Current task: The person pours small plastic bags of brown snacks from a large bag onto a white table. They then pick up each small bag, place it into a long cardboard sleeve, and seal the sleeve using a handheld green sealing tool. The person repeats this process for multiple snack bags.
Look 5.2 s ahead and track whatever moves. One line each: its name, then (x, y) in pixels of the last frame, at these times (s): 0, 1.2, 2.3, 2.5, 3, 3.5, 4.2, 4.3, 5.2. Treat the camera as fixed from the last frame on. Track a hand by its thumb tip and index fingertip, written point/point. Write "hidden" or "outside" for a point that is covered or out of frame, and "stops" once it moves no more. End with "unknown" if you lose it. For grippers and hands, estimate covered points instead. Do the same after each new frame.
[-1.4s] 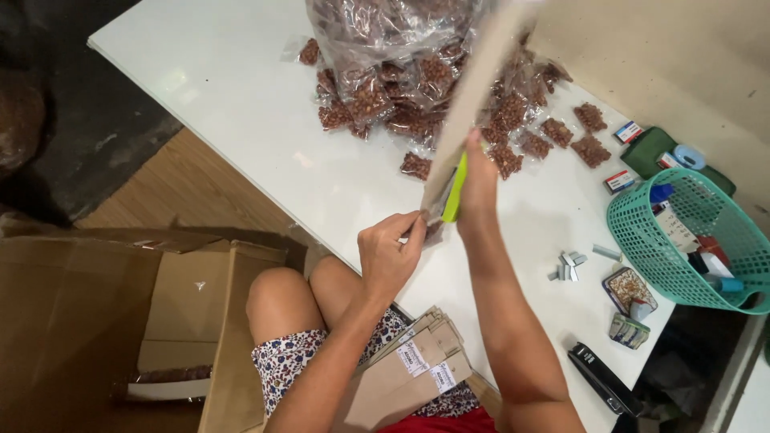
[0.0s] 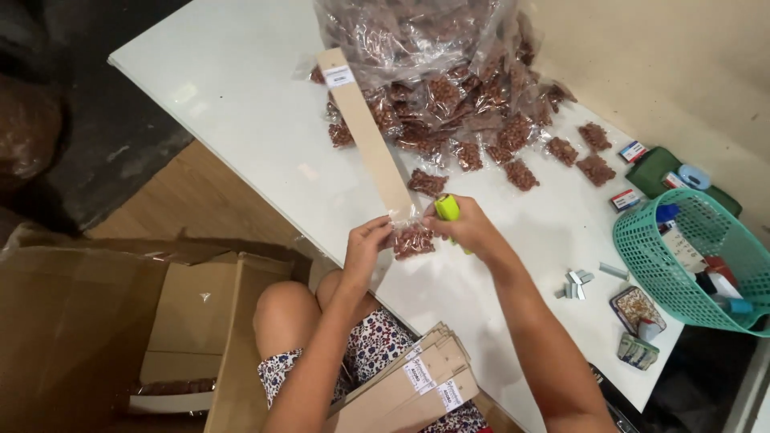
lime green stapler: (449, 212) (440, 186) (448, 212) (467, 202) (446, 196) (477, 173) (423, 261) (424, 262) (426, 197)
long labelled cardboard strip: (368, 142) (410, 125) (391, 148) (410, 146) (429, 158) (372, 185) (382, 170) (383, 171) (404, 179)
small brown snack packet: (415, 253) hidden (420, 276) (420, 280) (429, 284) (422, 289) (421, 292) (422, 293) (425, 301)
small brown snack packet: (413, 239) (424, 247) (417, 263) (420, 267) (429, 271) (417, 274) (416, 280) (417, 282) (422, 286)
small brown snack packet: (520, 176) (520, 176) (414, 243) (419, 248) (428, 252) (409, 255) (411, 267) (412, 269) (419, 273)
small brown snack packet: (468, 155) (468, 155) (468, 155) (468, 155) (468, 155) (465, 175) (405, 246) (406, 247) (414, 257)
left hand: (391, 226)/(397, 219) (412, 231)/(417, 236) (401, 224)/(405, 222) (413, 226)/(416, 226) (417, 233)/(421, 231) (383, 232)/(382, 227) (394, 223)/(398, 227) (393, 224)/(397, 229) (399, 238)/(408, 235)
right hand: (427, 224)/(430, 218) (432, 151)/(433, 180) (424, 219)/(426, 205) (449, 185)/(452, 192) (440, 161)/(437, 185) (460, 189)/(482, 172) (424, 249)/(415, 246) (421, 249)/(416, 246) (418, 161)/(416, 184)

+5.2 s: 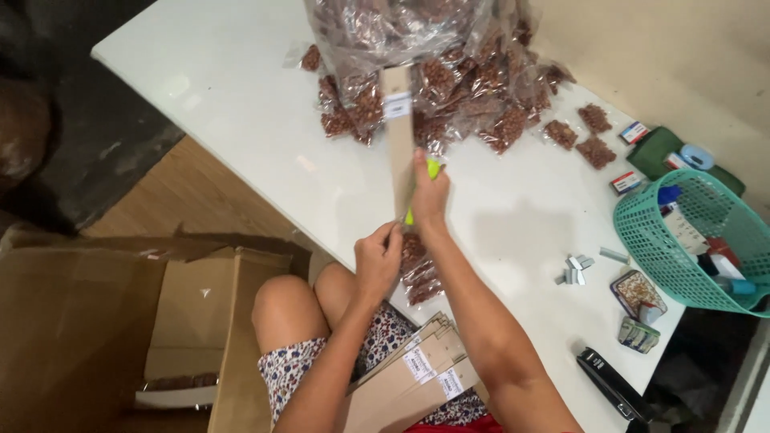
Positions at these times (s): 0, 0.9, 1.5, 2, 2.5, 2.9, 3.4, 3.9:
lime green stapler: (423, 186) (433, 254) (419, 280) (425, 256) (414, 249) (418, 257) (406, 256) (416, 258)
long labelled cardboard strip: (401, 168) (366, 185) stops
strip of metal staples: hidden hidden hidden (548, 271) (462, 264) hidden hidden hidden
small brown snack packet: (417, 265) (428, 259) (435, 255) hidden hidden hidden hidden hidden
small brown snack packet: (413, 248) (385, 236) (385, 236) hidden hidden hidden hidden hidden
left hand: (397, 229)/(406, 227) (466, 299)/(457, 245) (432, 288)/(420, 258) (444, 270)/(430, 238) (433, 262)/(420, 241) (441, 265)/(423, 237) (435, 262)/(416, 235) (440, 265)/(424, 233)
right hand: (414, 150)/(413, 174) (442, 261)/(433, 272) (548, 284)/(539, 265) (545, 278)/(543, 267) (464, 270)/(464, 265) (444, 254)/(428, 259) (451, 281)/(431, 261) (437, 248)/(421, 260)

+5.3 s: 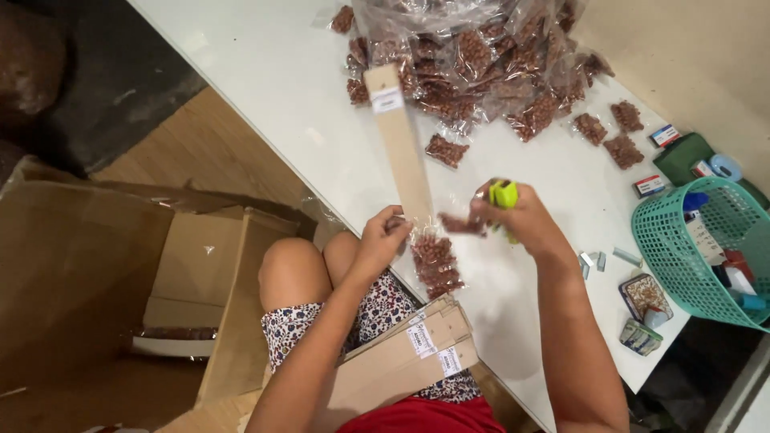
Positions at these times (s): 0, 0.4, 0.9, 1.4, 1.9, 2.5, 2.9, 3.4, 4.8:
lime green stapler: (504, 202) (471, 210) (463, 191) (470, 136) (480, 180) (490, 176) (466, 162) (566, 95) (502, 172)
long labelled cardboard strip: (408, 168) (420, 167) (439, 168) (399, 166) (404, 160) (434, 159) (447, 158) (410, 181) (413, 182)
small brown snack packet: (445, 287) (445, 287) (447, 286) (437, 276) (436, 275) (435, 278) (440, 277) (450, 284) (450, 287)
small brown snack packet: (440, 275) (442, 274) (446, 274) (433, 263) (431, 263) (434, 264) (440, 264) (446, 271) (446, 274)
small brown snack packet: (461, 224) (435, 239) (444, 244) (421, 228) (420, 232) (434, 239) (443, 238) (437, 242) (436, 247)
small brown snack packet: (446, 150) (446, 150) (444, 149) (441, 148) (440, 201) (434, 219) (440, 223) (426, 224) (427, 223)
left hand: (413, 229)/(410, 215) (422, 221)/(426, 217) (430, 221)/(434, 219) (400, 205)/(404, 204) (396, 193)/(402, 187) (426, 200)/(429, 197) (433, 201)/(439, 198) (411, 202)/(412, 202) (408, 195)/(406, 190)
right hand: (467, 209)/(472, 201) (442, 212)/(448, 208) (473, 148)/(458, 172) (442, 138)/(462, 140) (451, 197)/(460, 187) (481, 151)/(469, 161) (471, 122)/(455, 150) (542, 105)/(568, 98) (485, 177)/(489, 167)

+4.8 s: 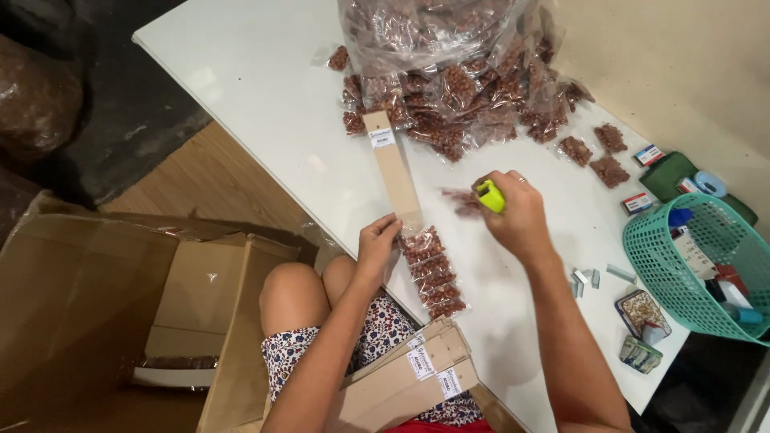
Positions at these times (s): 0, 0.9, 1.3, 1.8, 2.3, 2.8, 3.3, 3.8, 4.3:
lime green stapler: (490, 196) (484, 193) (516, 184) (472, 183) (472, 177) (472, 206) (489, 175) (464, 163) (510, 144)
long labelled cardboard strip: (407, 207) (436, 192) (433, 195) (450, 192) (415, 194) (412, 196) (436, 190) (440, 186) (415, 198)
small brown snack packet: (431, 269) (441, 270) (440, 272) (449, 271) (437, 268) hidden hidden hidden hidden
small brown snack packet: (422, 247) (440, 256) (439, 260) (451, 259) (433, 256) hidden hidden hidden hidden
small brown snack packet: (463, 202) (442, 233) (437, 240) (453, 240) (428, 235) (428, 247) (438, 248) hidden hidden
small brown snack packet: hidden (468, 223) (473, 234) (473, 234) (473, 234) (430, 228) (441, 226) (445, 225) (426, 220)
left hand: (403, 220)/(401, 215) (429, 218)/(431, 217) (430, 214)/(431, 214) (444, 216)/(449, 214) (409, 216)/(414, 215) (400, 207)/(405, 198) (431, 204)/(434, 203) (433, 200)/(436, 198) (406, 195)/(403, 192)
right hand: (474, 201)/(477, 192) (452, 204)/(466, 202) (486, 174)/(496, 184) (475, 140)/(456, 161) (449, 176)/(458, 183) (446, 218)/(454, 219) (496, 138)/(474, 158) (454, 125)/(453, 148) (493, 151)/(504, 134)

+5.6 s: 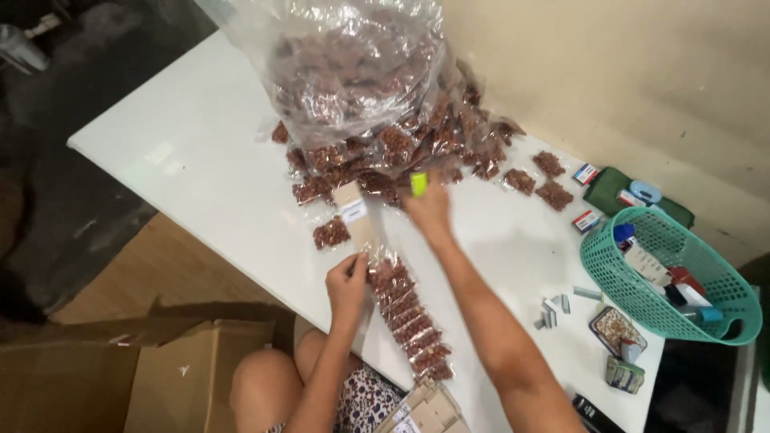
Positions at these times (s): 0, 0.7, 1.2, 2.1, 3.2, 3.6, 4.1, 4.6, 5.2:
lime green stapler: (419, 184) (446, 171) (416, 207) (409, 205) (410, 213) (422, 208) (409, 197) (507, 283) (508, 215)
long labelled cardboard strip: (375, 259) (376, 261) (386, 258) (400, 259) (391, 264) (394, 264) (403, 269) outside outside
small brown snack packet: hidden (471, 150) (389, 259) (400, 268) (394, 269) (398, 272) hidden hidden hidden
small brown snack packet: hidden hidden hidden hidden (387, 246) (390, 248) (401, 259) outside hidden
left hand: (365, 255)/(368, 256) (361, 250)/(357, 248) (360, 247)/(367, 236) (383, 248)/(387, 243) (377, 237)/(374, 229) (374, 233)/(376, 233) (387, 240)/(393, 240) outside (205, 428)/outside
right hand: (405, 190)/(423, 175) (456, 179)/(452, 152) (396, 228)/(396, 213) (393, 170)/(396, 195) (387, 224)/(390, 213) (392, 203)/(403, 209) (394, 164)/(401, 189) (491, 246)/(490, 264) (492, 222)/(505, 208)

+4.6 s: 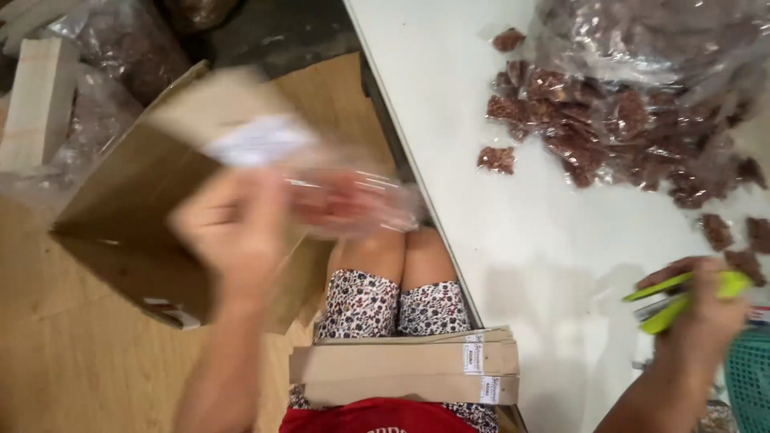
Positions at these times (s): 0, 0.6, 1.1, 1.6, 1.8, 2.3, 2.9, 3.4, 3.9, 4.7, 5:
lime green stapler: (686, 298) (686, 248) (669, 203) (670, 244) (636, 245) (596, 254) (598, 246) (609, 225) (608, 231) (585, 253) (592, 229)
long labelled cardboard strip: (283, 162) (258, 238) stops
long labelled cardboard strip: (403, 358) (403, 358) (403, 358) (398, 298) (394, 258) (547, 123) (589, 122) (632, 138) (524, 107) (526, 108) (555, 116)
small brown snack packet: hidden hidden hidden (592, 250) (592, 251) (537, 277) (540, 256) (563, 258) (513, 240) (496, 228) hidden
small brown snack packet: (715, 231) (715, 231) (715, 231) (715, 231) (715, 231) (715, 231) (715, 231) (715, 231) (715, 231) (524, 261) (519, 245)
left hand: (277, 170)/(279, 205) (347, 234)/(342, 237) unknown
right hand: (701, 256)/(679, 271) (662, 245)/(686, 240) (650, 200)/(684, 182) (641, 231)/(650, 227) (616, 240)/(628, 257) (557, 253)/(563, 244) (560, 231)/(574, 223) (653, 187)/(609, 204) (575, 215)/(584, 227) (548, 259)/(557, 249) (559, 220)/(576, 207)

